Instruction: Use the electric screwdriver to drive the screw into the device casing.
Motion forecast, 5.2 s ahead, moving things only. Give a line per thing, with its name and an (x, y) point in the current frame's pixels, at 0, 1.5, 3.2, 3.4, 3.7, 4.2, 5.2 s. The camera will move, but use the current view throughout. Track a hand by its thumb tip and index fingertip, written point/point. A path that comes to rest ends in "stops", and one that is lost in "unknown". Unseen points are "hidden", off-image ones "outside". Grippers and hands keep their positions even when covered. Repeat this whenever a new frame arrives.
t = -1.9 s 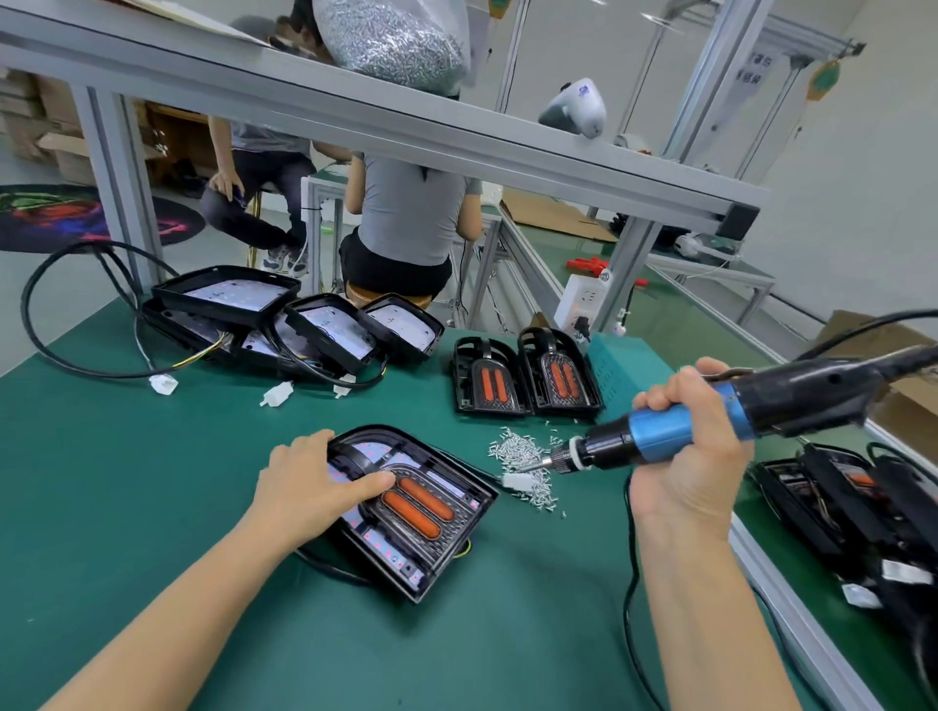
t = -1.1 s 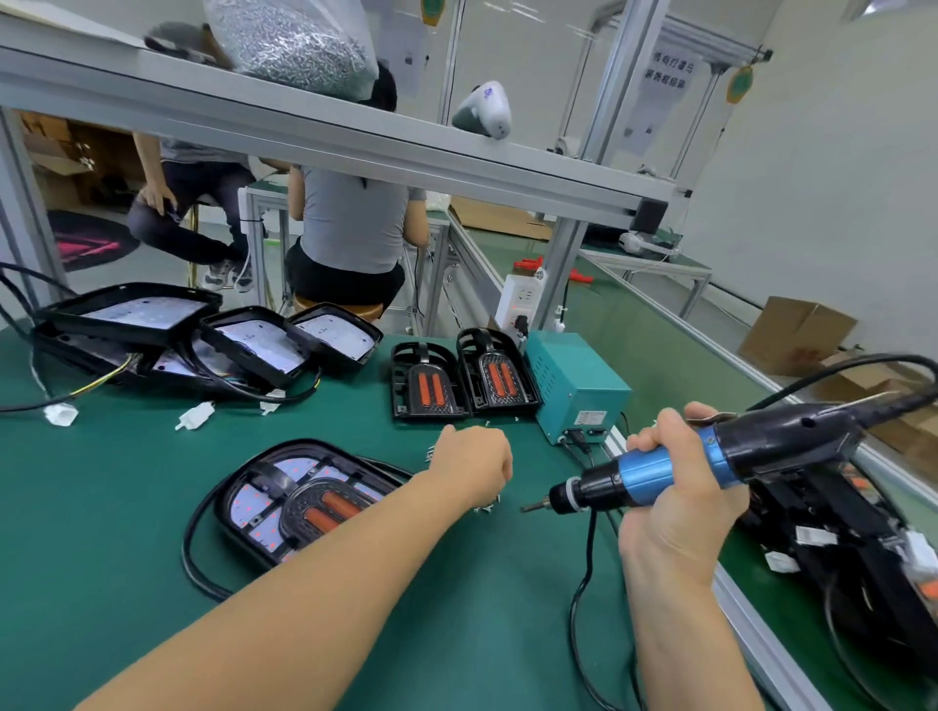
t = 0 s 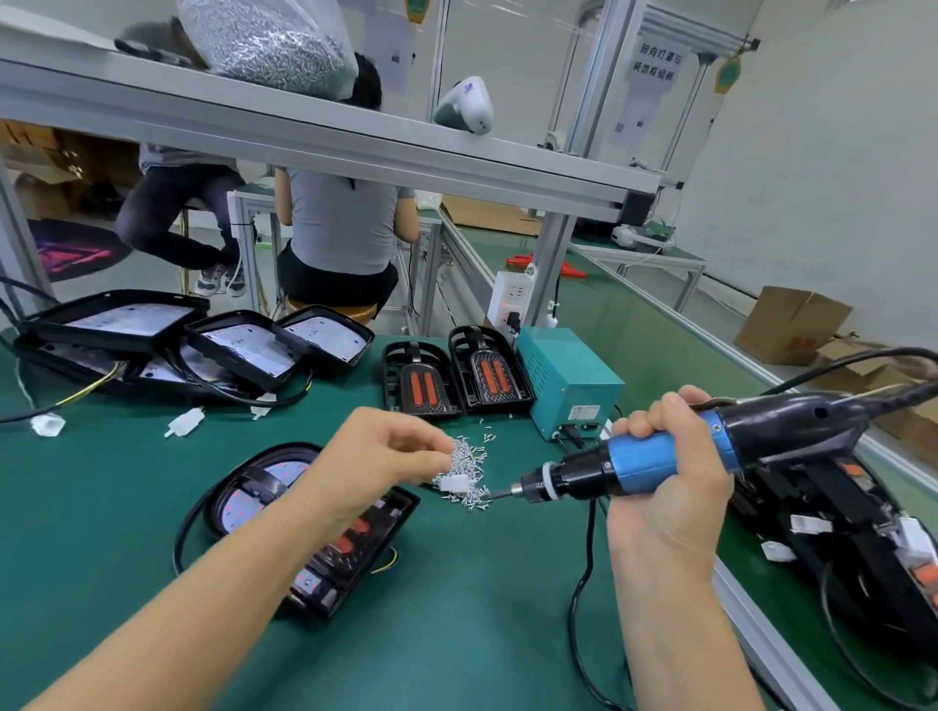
blue and black electric screwdriver: (701, 446) (489, 411) (706, 518) (709, 518) (696, 494) (544, 443) (352, 403)
black casing with orange-striped insert and cable: (311, 525) (291, 526) (305, 520) (305, 520) (305, 520) (305, 520) (310, 529)
left hand: (450, 468)/(454, 462) (333, 480)/(339, 494) unknown
right hand: (651, 397)/(684, 395) (445, 375)/(468, 370) (645, 465)/(643, 463) (655, 460)/(673, 454) (646, 443)/(685, 431) (492, 394)/(526, 378) (304, 373)/(320, 360)

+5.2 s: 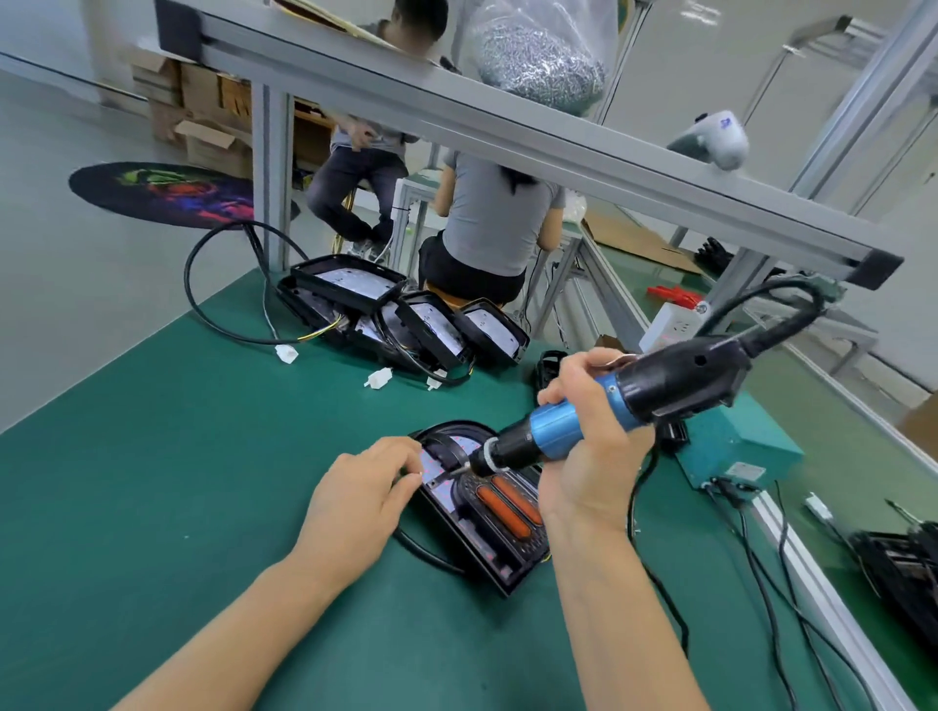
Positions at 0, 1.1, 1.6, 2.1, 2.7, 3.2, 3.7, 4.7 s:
blue and black electric screwdriver: (604, 406) (669, 454) (794, 524) (916, 592) (890, 581) (889, 557) (788, 524) (715, 488)
left hand: (412, 475)/(414, 483) (405, 463)/(411, 472) (612, 444)/(615, 457) (588, 502)/(605, 519) (596, 505)/(606, 522) (592, 491)/(600, 507) (587, 500)/(603, 518) (450, 588)/(498, 567)
right hand: (559, 369)/(587, 362) (623, 406)/(656, 401) unknown

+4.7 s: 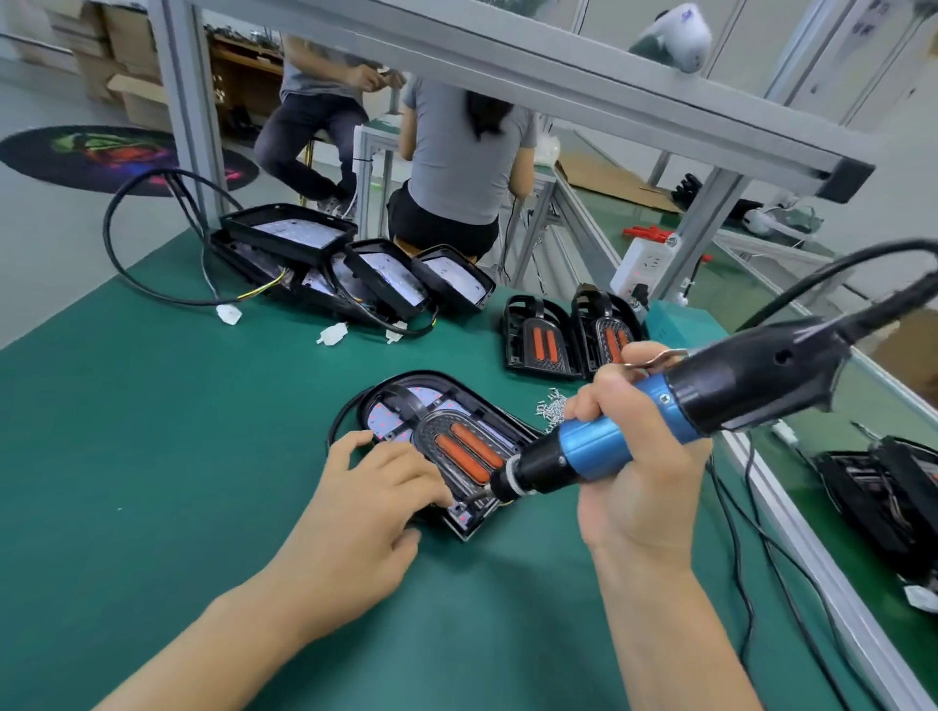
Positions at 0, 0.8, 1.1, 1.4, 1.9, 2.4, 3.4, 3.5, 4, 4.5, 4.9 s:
blue and black electric screwdriver: (657, 415) (675, 399) (706, 407) (628, 426) (687, 415) (802, 427) (564, 430) (554, 426) (558, 429) (551, 426) (679, 407)
left hand: (402, 544)/(450, 518) (483, 505)/(479, 479) (463, 493)/(455, 512) (423, 508)/(416, 515) (451, 453)/(474, 452) (515, 462)/(515, 479) (438, 499)/(407, 519) (440, 491)/(411, 513) (432, 488)/(417, 508) (442, 484)/(419, 506) (432, 487)/(413, 514)
right hand: (590, 380)/(627, 360) (627, 356)/(663, 339) (639, 362)/(673, 344) (570, 380)/(605, 358) (631, 368)/(673, 352) (730, 370)/(774, 359) (521, 401)/(561, 369) (514, 399)/(555, 368) (518, 398)/(546, 386) (515, 397)/(538, 391) (628, 353)/(695, 304)

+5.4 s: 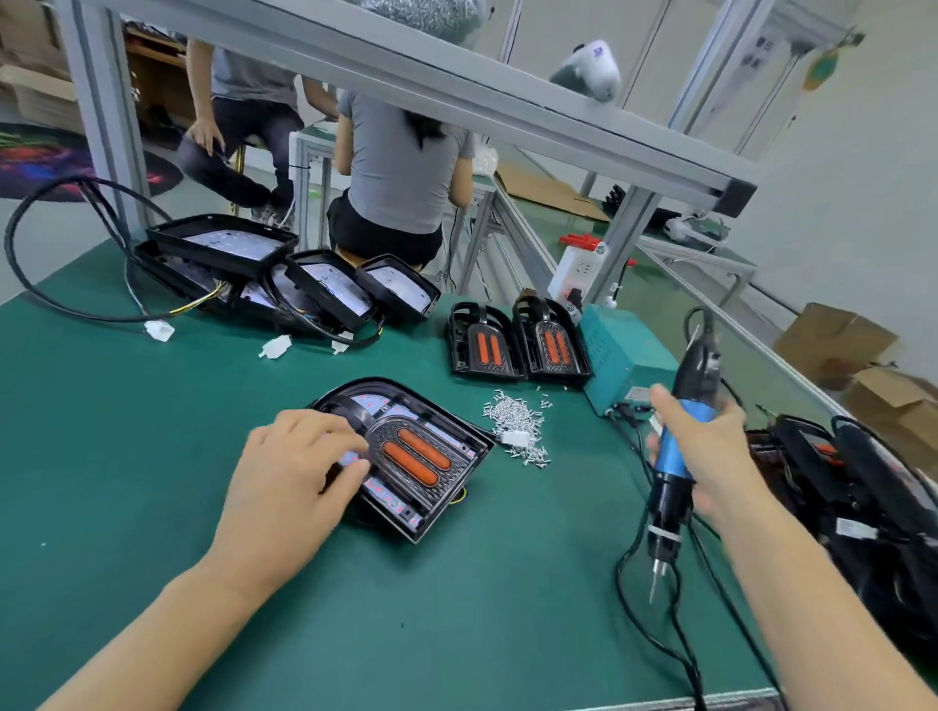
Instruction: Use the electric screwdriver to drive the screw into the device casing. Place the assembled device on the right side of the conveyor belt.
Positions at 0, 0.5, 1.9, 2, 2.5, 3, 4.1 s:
blue and black electric screwdriver: (682, 440) (633, 477) (617, 467) stops
black casing with orange-striped insert and cable: (402, 454) (401, 453) (408, 449) (399, 451) (380, 462) (392, 458) (492, 415)
left hand: (368, 458)/(365, 456) (355, 448)/(279, 404) (354, 466)/(294, 448) (346, 469)/(281, 443) (356, 443)/(326, 429) (356, 460)/(295, 423) (423, 422)/(433, 398)
right hand: (650, 385)/(700, 393) (590, 435)/(647, 437) (416, 438)/(453, 415) (410, 444)/(439, 425) (392, 451)/(406, 451) (491, 401)/(499, 401) (477, 442)/(491, 402)

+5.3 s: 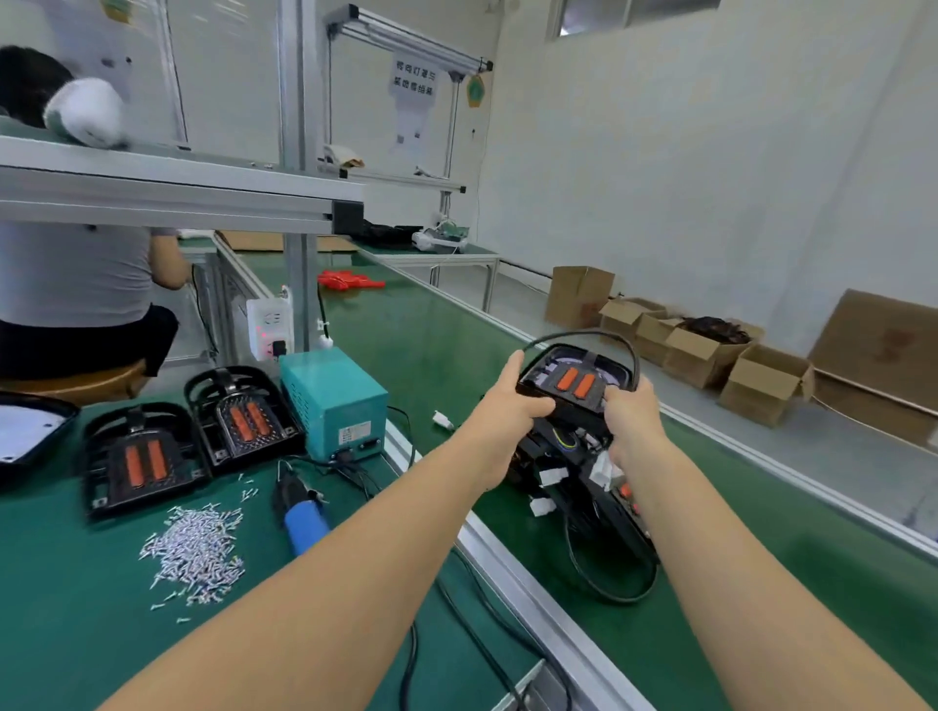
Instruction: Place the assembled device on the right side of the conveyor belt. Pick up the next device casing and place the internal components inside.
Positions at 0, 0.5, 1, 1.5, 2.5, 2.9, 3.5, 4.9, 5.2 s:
black casing with orange-striped insert and cable: (575, 386) (553, 397) (528, 408) (528, 408) hidden hidden hidden hidden hidden
left hand: (548, 408)/(523, 351) (529, 446)/(551, 397) (478, 446)/(505, 393) (338, 490)/(369, 414) outside outside outside outside outside
right hand: (608, 393)/(615, 379) (600, 381)/(598, 413) (559, 366)/(566, 382) (387, 410)/(399, 390) outside/(34, 584) outside/(24, 673) outside outside (123, 491)/(121, 510)

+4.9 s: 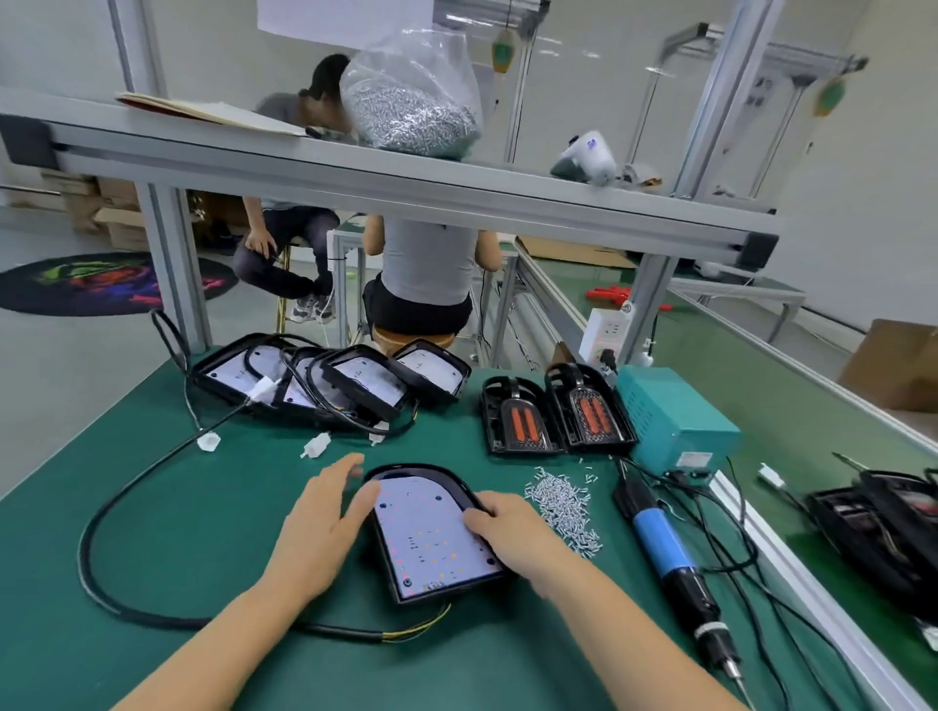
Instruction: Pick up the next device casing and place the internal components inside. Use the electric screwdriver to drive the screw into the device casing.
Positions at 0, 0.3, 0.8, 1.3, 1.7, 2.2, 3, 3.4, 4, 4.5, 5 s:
black casing with white LED board and cable: (432, 531) (445, 531) (445, 531) (440, 524) (428, 544) (401, 550) (409, 553) (415, 555) stops
black insert with two orange strips: (522, 418) (522, 418) (526, 415) (498, 385) (451, 482) (414, 544) (418, 553) stops
left hand: (376, 481)/(364, 453) (379, 476)/(368, 454) (382, 472)/(367, 454) (370, 453)/(371, 469) (378, 494)/(401, 491) (353, 462)/(409, 473) (349, 515)/(367, 488) (337, 513)/(350, 481) (558, 542)/(568, 541) (551, 555)/(570, 554) (559, 571)/(590, 579)
right hand: (468, 513)/(474, 528) (529, 443)/(524, 457) (526, 422)/(555, 418) (483, 400)/(512, 380) (439, 519)/(476, 504) (394, 596)/(437, 509) (411, 591)/(434, 522) (534, 527)/(524, 513) (643, 560)/(677, 552) (642, 545)/(687, 543) (647, 548)/(679, 538)

